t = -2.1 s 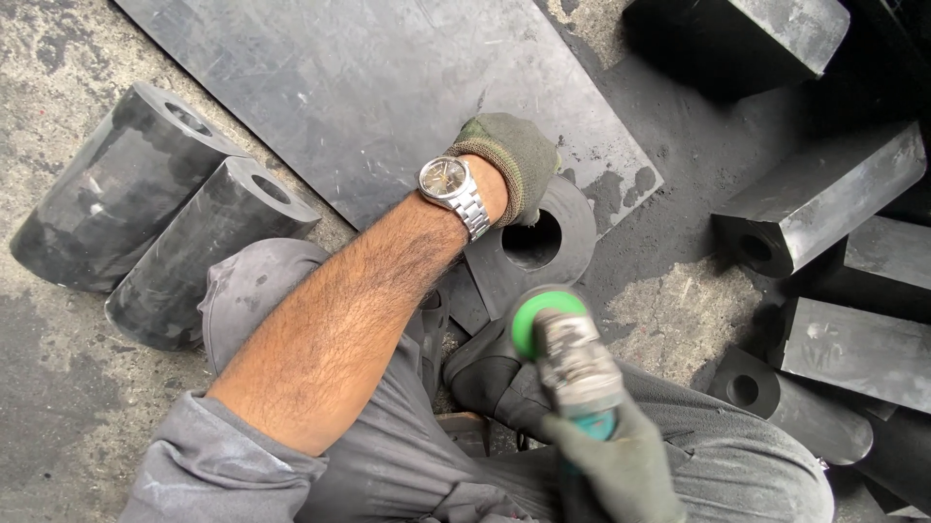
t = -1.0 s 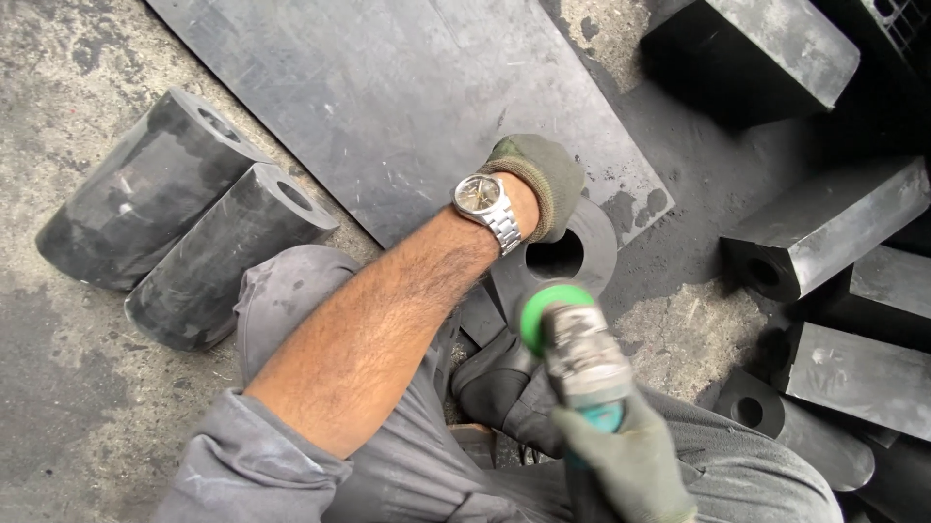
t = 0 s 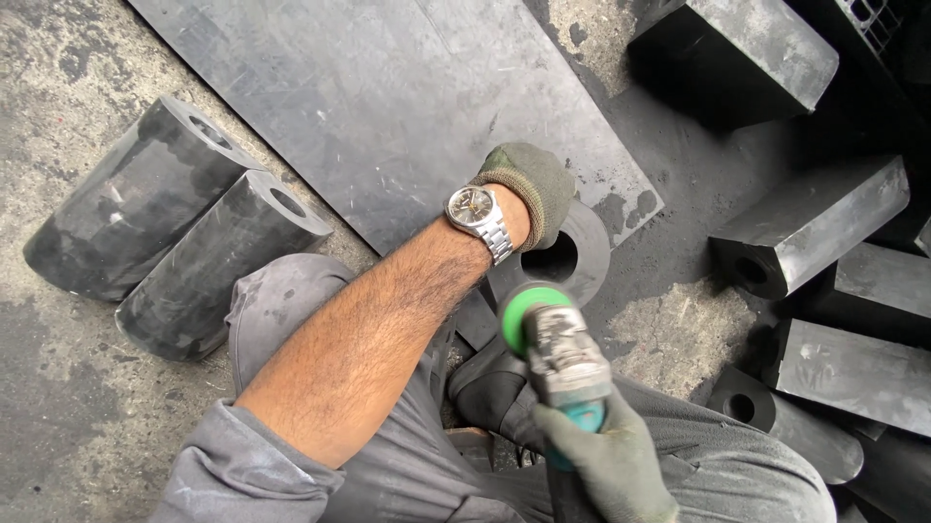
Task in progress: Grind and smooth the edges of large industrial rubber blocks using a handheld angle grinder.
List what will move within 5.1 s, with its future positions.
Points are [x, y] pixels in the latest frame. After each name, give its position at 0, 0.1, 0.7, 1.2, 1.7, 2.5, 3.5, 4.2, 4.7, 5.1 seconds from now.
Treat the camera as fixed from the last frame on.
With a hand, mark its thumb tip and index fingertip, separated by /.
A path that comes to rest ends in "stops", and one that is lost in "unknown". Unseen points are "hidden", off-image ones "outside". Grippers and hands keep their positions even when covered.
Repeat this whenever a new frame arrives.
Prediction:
angle grinder with green disc: [567, 368] [581, 366] [551, 370] [578, 379] [593, 382] [598, 399] [553, 424] [609, 397] [579, 402] [588, 397]
D-shaped black rubber block with hole: [547, 264] [545, 265] [544, 265] [544, 267] [544, 270] [542, 268] [526, 294] stops
left hand: [539, 220]/[532, 205] [538, 221]/[532, 207] [535, 221]/[528, 206] [531, 221]/[529, 206] [532, 208]/[530, 200] [526, 238]/[515, 214] [530, 251]/[540, 228] [511, 224]/[512, 203] [516, 221]/[517, 205] [518, 220]/[520, 206]
right hand: [532, 422]/[548, 376] [553, 407]/[565, 373] [532, 416]/[547, 377] [556, 425]/[569, 380] [566, 422]/[577, 385] [574, 445]/[586, 413] [532, 479]/[548, 419] [580, 438]/[593, 408] [556, 442]/[577, 404] [564, 436]/[585, 399]

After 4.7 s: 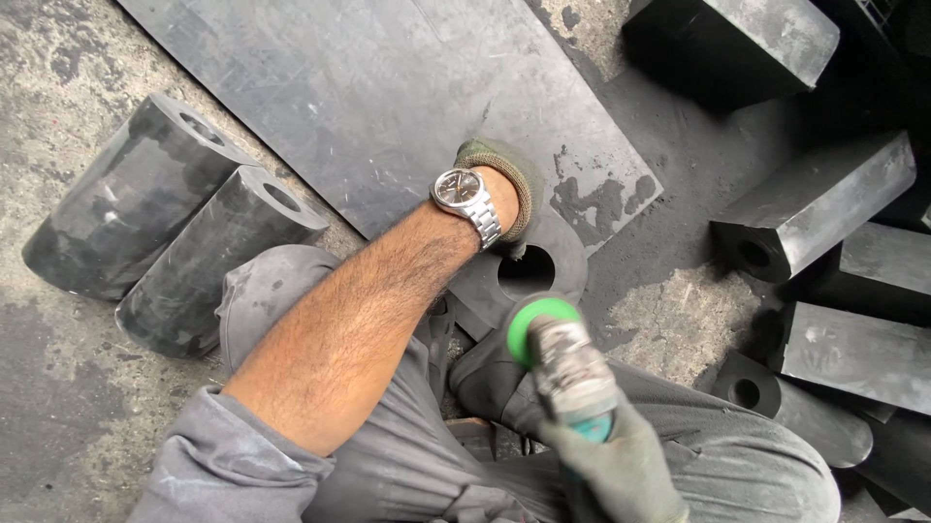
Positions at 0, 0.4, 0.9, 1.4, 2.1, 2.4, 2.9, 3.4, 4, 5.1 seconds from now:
angle grinder with green disc: [573, 382] [582, 377] [559, 393] [562, 394] [599, 386] [621, 364] [566, 399] [568, 376] [590, 357] [549, 364]
D-shaped black rubber block with hole: [522, 278] [524, 277] [525, 278] [523, 277] [521, 278] [520, 275] [526, 257] stops
left hand: [508, 204]/[509, 189] [510, 204]/[512, 190] [509, 209]/[510, 190] [509, 230]/[507, 193] [507, 217]/[502, 190] [511, 255]/[494, 208] [536, 214]/[558, 203] [537, 220]/[569, 217] [503, 204]/[541, 192] [523, 198]/[538, 190]
right hand: [550, 421]/[572, 384] [558, 416]/[579, 379] [543, 432]/[566, 381] [537, 444]/[561, 390] [574, 425]/[593, 391] [578, 414]/[592, 388] [542, 444]/[564, 397] [540, 427]/[553, 374] [562, 397]/[575, 373] [522, 411]/[541, 371]

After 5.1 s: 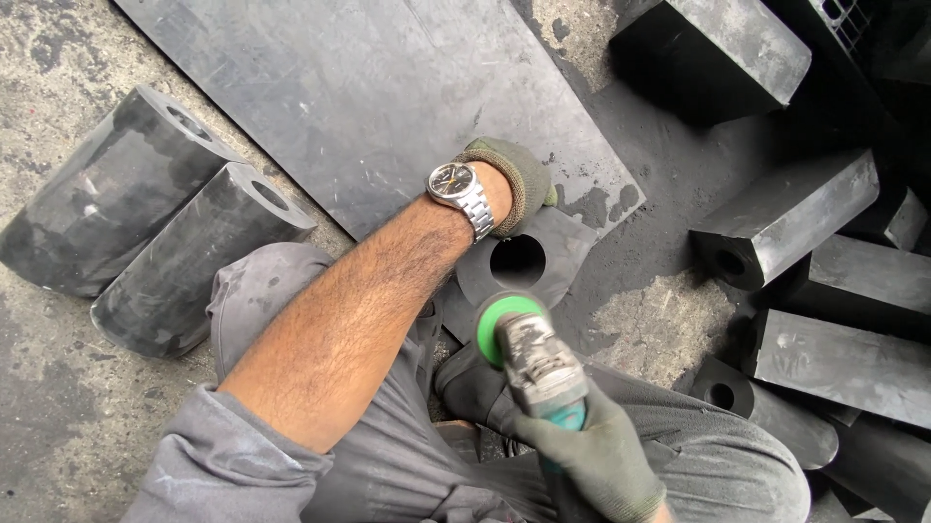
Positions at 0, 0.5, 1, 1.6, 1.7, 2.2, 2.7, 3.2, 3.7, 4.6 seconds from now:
angle grinder with green disc: [543, 373] [575, 359] [599, 332] [596, 395] [589, 398] [526, 396] [584, 373] [575, 381] [587, 367] [571, 365]
left hand: [517, 208]/[531, 201] [514, 211]/[533, 205] [516, 212]/[532, 206] [511, 234]/[493, 214] [505, 220]/[498, 201] [506, 224]/[561, 181] [502, 228]/[547, 190] [498, 227]/[548, 187] [501, 230]/[544, 195] [498, 232]/[515, 182]
right hand: [516, 421]/[534, 380] [547, 414]/[558, 365] [573, 384]/[580, 359] [574, 443]/[583, 409] [565, 443]/[580, 409] [503, 444]/[520, 388] [560, 412]/[571, 383] [551, 420]/[568, 392] [567, 403]/[572, 377] [558, 406]/[569, 374]

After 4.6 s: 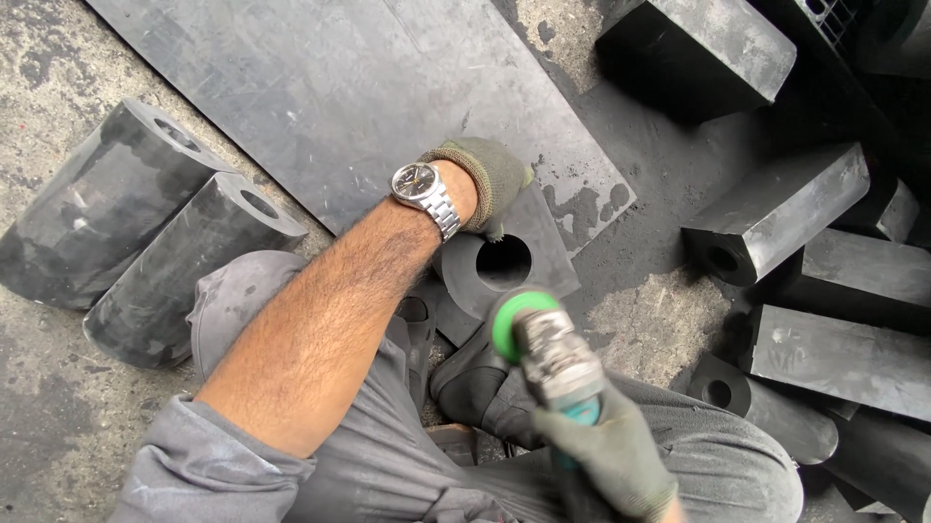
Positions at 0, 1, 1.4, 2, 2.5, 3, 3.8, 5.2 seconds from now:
angle grinder with green disc: [560, 369] [544, 382] [529, 392] [548, 388] [568, 387] [609, 364] [541, 405] [586, 373]
D-shaped black rubber block with hole: [505, 267] [507, 269] [506, 267] [506, 264] [503, 265] [503, 265] [504, 290] [507, 297]
left hand: [486, 237]/[502, 187] [485, 226]/[502, 190] [488, 227]/[501, 190] [487, 229]/[504, 186] [485, 225]/[503, 185] [485, 228]/[506, 183] [516, 265]/[573, 254] [510, 237]/[540, 242]
right hand: [548, 411]/[558, 378] [523, 438]/[533, 377] [518, 442]/[528, 383] [521, 438]/[533, 385] [546, 433]/[559, 400] [577, 409]/[579, 385] [524, 460]/[541, 396] [565, 418]/[575, 391]

